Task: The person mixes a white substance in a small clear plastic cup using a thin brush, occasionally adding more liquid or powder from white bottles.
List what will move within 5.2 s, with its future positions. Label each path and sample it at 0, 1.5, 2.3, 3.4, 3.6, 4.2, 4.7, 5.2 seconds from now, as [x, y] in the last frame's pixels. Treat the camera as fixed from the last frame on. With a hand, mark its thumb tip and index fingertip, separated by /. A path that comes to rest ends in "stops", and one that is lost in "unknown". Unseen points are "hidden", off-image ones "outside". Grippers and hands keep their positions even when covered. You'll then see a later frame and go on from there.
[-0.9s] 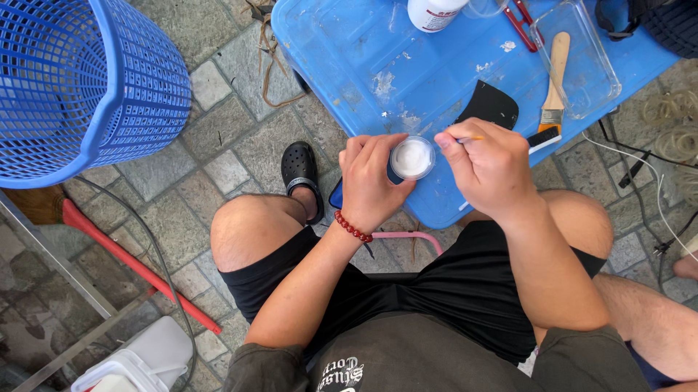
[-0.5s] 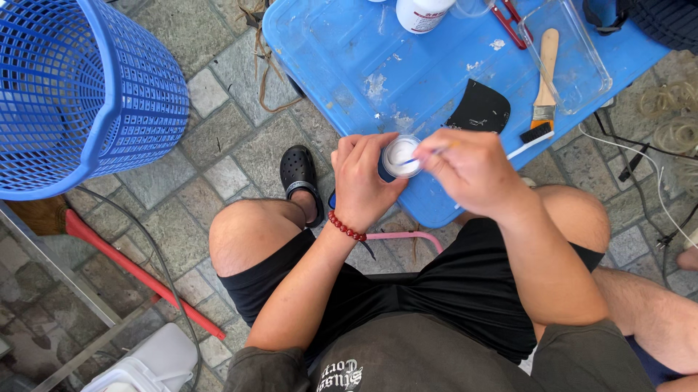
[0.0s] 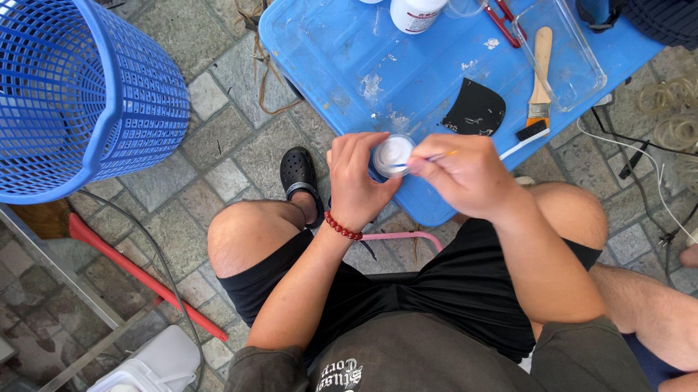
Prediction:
small clear plastic cup with white mixture: [393, 156] [383, 163] [382, 167] [400, 177] [390, 178] [397, 172] [387, 177] [385, 179]
thin blue-handled paintbrush with orange bristles: [425, 160] [438, 185] [473, 180] [459, 199] [468, 208] [468, 207] [458, 212] [454, 219]
left hand: [397, 170]/[386, 136] [408, 168]/[380, 134] [402, 173]/[377, 137] [410, 200]/[411, 149] [413, 181]/[388, 157] [405, 192]/[407, 142] [406, 173]/[388, 150] [409, 173]/[388, 153]
right hand: [414, 155]/[417, 154] [424, 170]/[422, 173] [445, 176]/[436, 175] [439, 186]/[446, 188] [440, 194]/[443, 196] [444, 187]/[443, 191] [433, 190]/[433, 195] [433, 196]/[432, 200]

